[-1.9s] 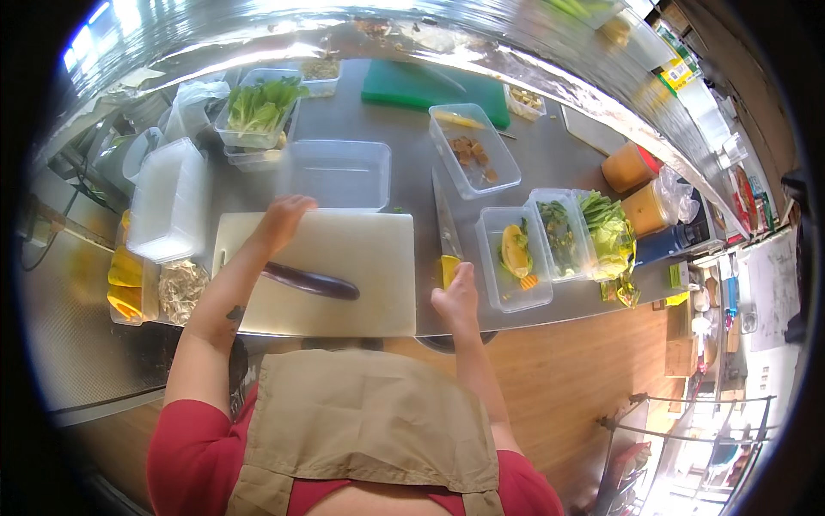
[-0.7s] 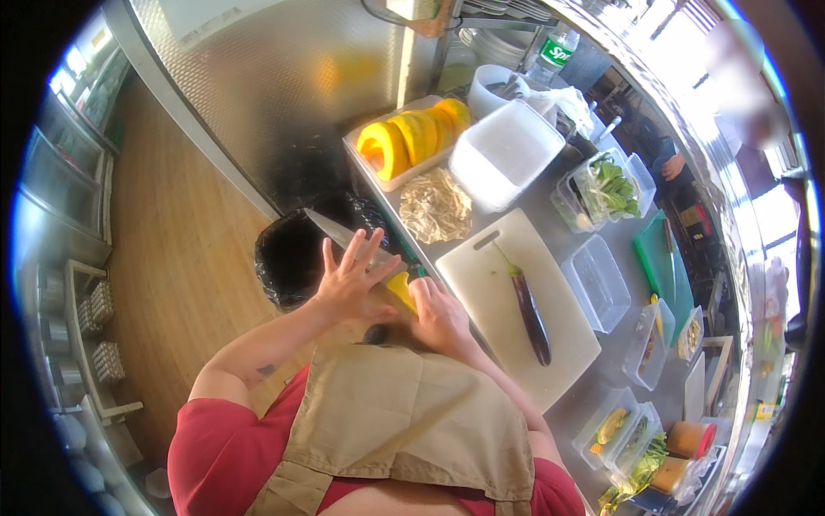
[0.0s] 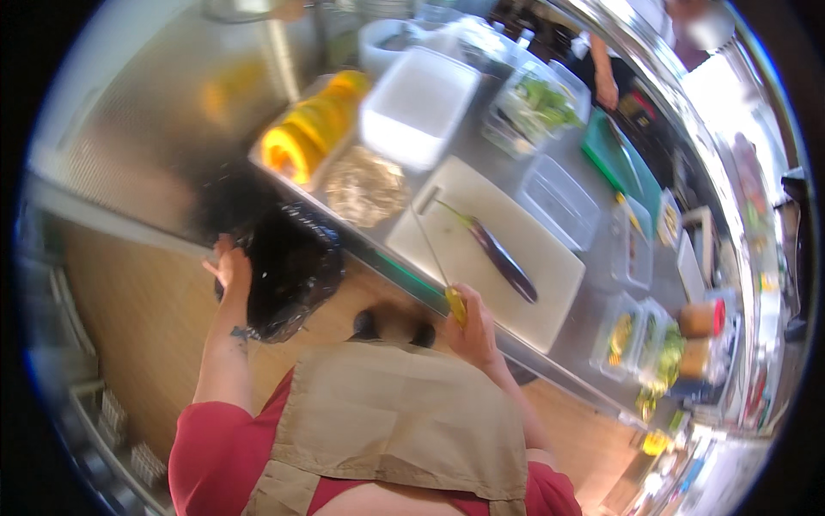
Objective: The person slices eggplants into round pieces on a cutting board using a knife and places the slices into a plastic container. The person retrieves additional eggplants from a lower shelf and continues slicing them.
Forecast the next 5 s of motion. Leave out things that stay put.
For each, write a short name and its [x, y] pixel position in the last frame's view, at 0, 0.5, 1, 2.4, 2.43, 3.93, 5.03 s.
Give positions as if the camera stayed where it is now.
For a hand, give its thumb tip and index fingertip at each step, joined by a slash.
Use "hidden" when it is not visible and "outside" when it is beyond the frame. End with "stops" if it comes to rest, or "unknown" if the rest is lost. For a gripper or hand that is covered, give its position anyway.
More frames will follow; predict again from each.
yellow-handled chef's knife: [440, 268] [542, 309] [534, 333] [516, 294] [514, 288] [501, 248] [495, 262]
long purple eggplant: [501, 259] [497, 259] [492, 262] [484, 257] [485, 257] [479, 245] [473, 248]
left hand: [244, 259]/[235, 245] [501, 279]/[520, 273] [493, 283]/[505, 276] [492, 279]/[500, 274] [493, 279]/[501, 274] [482, 252]/[490, 249] [463, 246]/[476, 242]
right hand: [449, 311]/[457, 283] [539, 351]/[547, 348] [542, 374]/[546, 366] [520, 342]/[526, 338] [518, 333]/[524, 330] [504, 292]/[511, 287] [499, 295]/[509, 290]

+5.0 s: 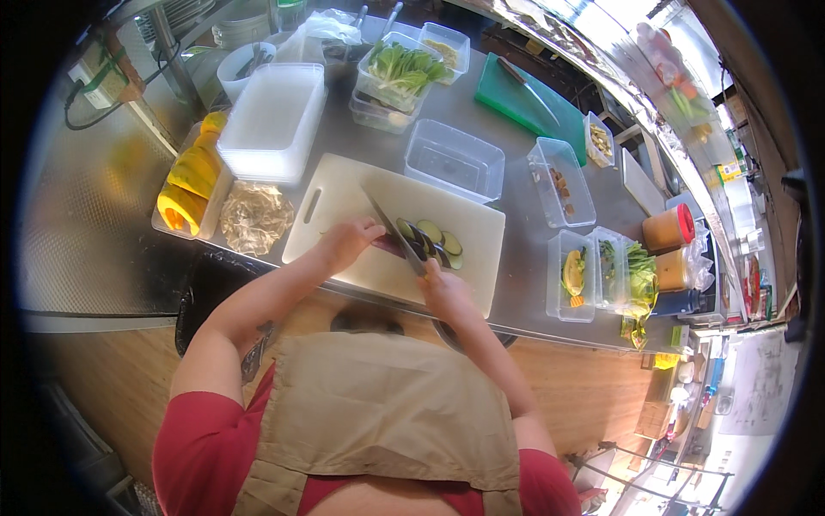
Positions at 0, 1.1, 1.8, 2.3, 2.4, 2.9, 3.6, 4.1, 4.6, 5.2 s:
yellow-handled chef's knife: [405, 245] [400, 256] [388, 249] [375, 238] [391, 235] [479, 285] [418, 249] [480, 173] [517, 227] [492, 285]
long purple eggplant: [378, 239] [371, 239] [367, 237] [358, 244] [342, 251] hidden hidden hidden hidden hidden
batch of eggplant slices: [432, 241] [432, 241] [432, 241] [432, 241] [432, 241] [432, 241] [408, 221] [467, 140] [460, 166] [460, 166]
left hand: [367, 240]/[377, 231] [368, 241]/[372, 237] [363, 245]/[368, 234] [364, 247]/[362, 234] [350, 254]/[342, 240] [382, 267]/[387, 202] [417, 237]/[416, 219] [476, 153]/[473, 133] [387, 257]/[387, 200] [436, 264]/[446, 246]
right hand: [419, 277]/[430, 268] [427, 299]/[435, 290] [409, 286]/[419, 278] [391, 268]/[399, 258] [407, 273]/[417, 265] [478, 318]/[488, 312] [418, 274]/[428, 261] [477, 190]/[488, 179] [515, 268]/[527, 255] [484, 322]/[496, 316]

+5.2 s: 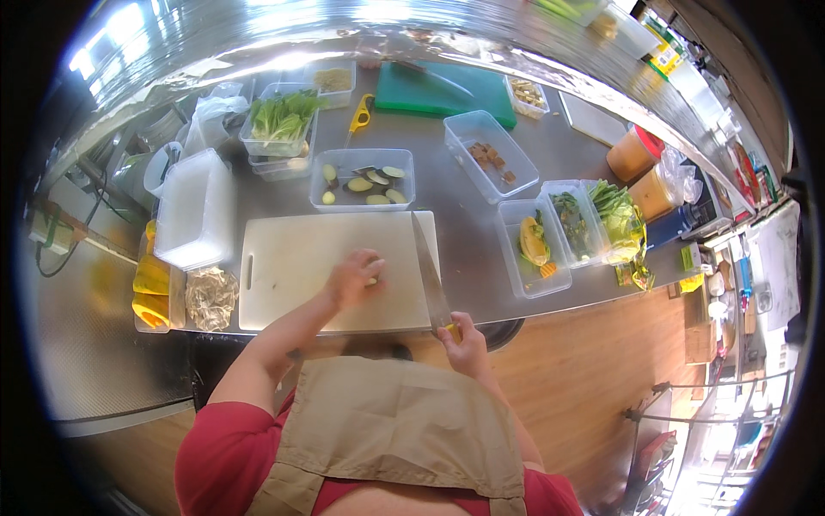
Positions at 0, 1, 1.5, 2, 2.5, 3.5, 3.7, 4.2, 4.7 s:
yellow-handled chef's knife: [433, 289] [411, 291] [370, 257] stops
left hand: [382, 285]/[384, 265] [333, 155]/[326, 136] [322, 256]/[321, 240] [417, 364]/[416, 356] [407, 271]/[393, 256] [378, 283]/[371, 280] [381, 299]/[376, 288] [393, 304]/[385, 293] [378, 326]/[370, 315]
right hand: [442, 328]/[453, 317] [423, 308]/[421, 301] [394, 381]/[391, 372] [491, 474]/[493, 474] [400, 471]/[402, 470] [442, 447]/[444, 445] [444, 440]/[446, 438] [455, 368]/[457, 364] [436, 310]/[437, 305]

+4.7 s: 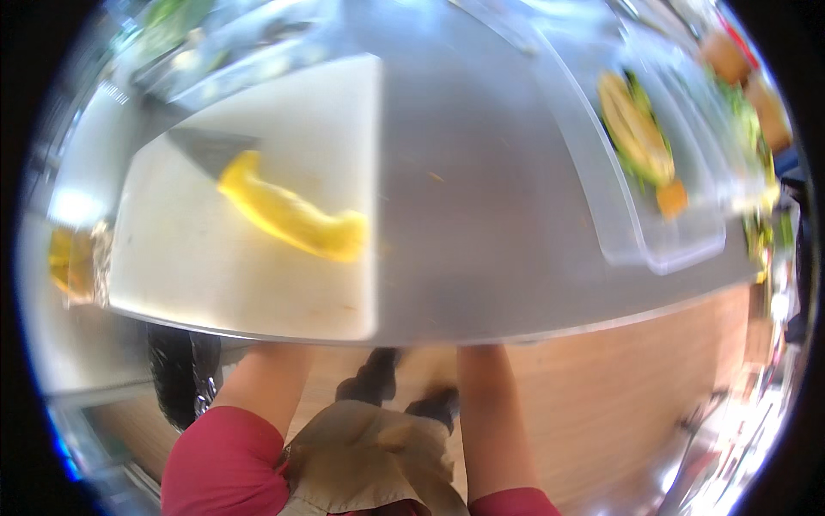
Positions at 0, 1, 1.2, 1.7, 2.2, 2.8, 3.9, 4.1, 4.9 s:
yellow-handled chef's knife: [239, 174] [239, 174] [239, 174] [239, 174] [295, 159] [316, 213] [314, 249] [293, 243] [284, 279]
bunch of purple eggplants: hidden [131, 408] [92, 261] [159, 161] [137, 165] stops
long purple eggplant: hidden [423, 496] [135, 436] [133, 188] stops
short curved purple eggplant: hidden hidden hidden hidden [181, 257] [229, 221] [229, 216] [219, 215] [210, 222]
left hand: [364, 301]/[359, 284] [143, 466]/[151, 440] [93, 324]/[102, 289] [155, 187]/[151, 156] [172, 286]/[168, 245] [233, 257]/[242, 223] [233, 249]/[249, 222] [225, 251]/[241, 224] [214, 256]/[229, 226]
right hand: [457, 280]/[461, 272] outside/[544, 513] unknown

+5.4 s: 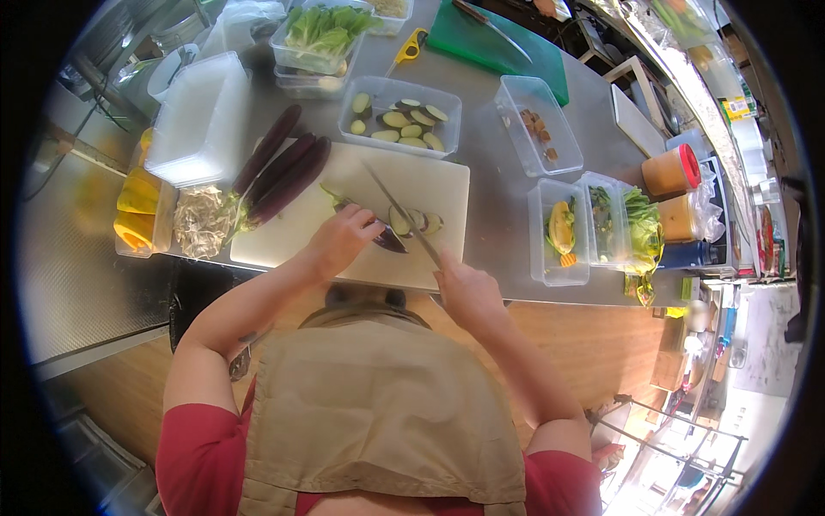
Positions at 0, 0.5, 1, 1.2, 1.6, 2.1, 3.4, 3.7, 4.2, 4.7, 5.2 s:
yellow-handled chef's knife: [415, 230] [426, 275] [400, 218] [413, 261] [388, 217] [396, 247] [412, 274] [390, 236] [399, 270] [400, 245] [469, 273]
short curved purple eggplant: [369, 226] [376, 228] [371, 221] [371, 226] [371, 221] [364, 222] [368, 233] [364, 226] [361, 230] [313, 250] hidden
left hand: [365, 237]/[380, 227] [371, 237]/[381, 228] [361, 227]/[373, 218] [363, 232]/[374, 224] [363, 228]/[375, 220] [350, 229]/[365, 218] [355, 240]/[366, 229] [355, 236]/[364, 224] [360, 240]/[363, 226] [320, 260]/[308, 241] [404, 263]/[414, 204]
right hand: [436, 275]/[445, 267] [457, 330]/[463, 323] [424, 264]/[431, 254] [438, 310]/[446, 298] [408, 258]/[415, 247] [425, 294]/[435, 283] [446, 318]/[454, 306] [419, 277]/[427, 268] [424, 311]/[433, 303] [419, 291]/[430, 281] [465, 293]/[470, 290]

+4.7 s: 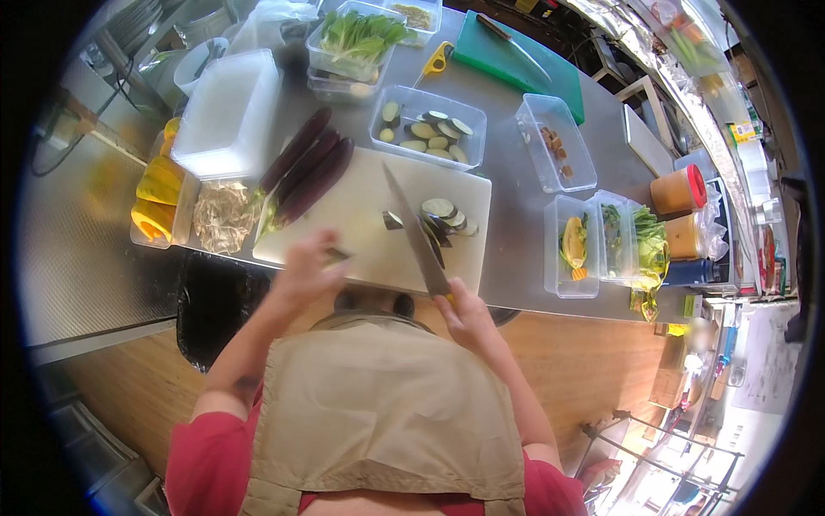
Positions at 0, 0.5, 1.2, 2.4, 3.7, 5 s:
yellow-handled chef's knife: [423, 252] [482, 280] [449, 258] [599, 298] [590, 305] [536, 338]
long purple eggplant: [316, 183] [316, 183] [316, 183] [316, 183] [316, 183] [385, 226]
batch of eggplant slices: [440, 223] [440, 223] [430, 220] [430, 123] stops
left hand: [341, 264]/[329, 245] [422, 270]/[433, 212] [437, 239]/[456, 206] [471, 186]/[487, 148] [427, 176]/[441, 154] [378, 238]/[398, 209]
right hand: [438, 297]/[447, 287] [479, 300]/[483, 297] [452, 292]/[463, 290] [571, 297]/[583, 303] [570, 323]/[569, 324] [535, 348]/[528, 348]

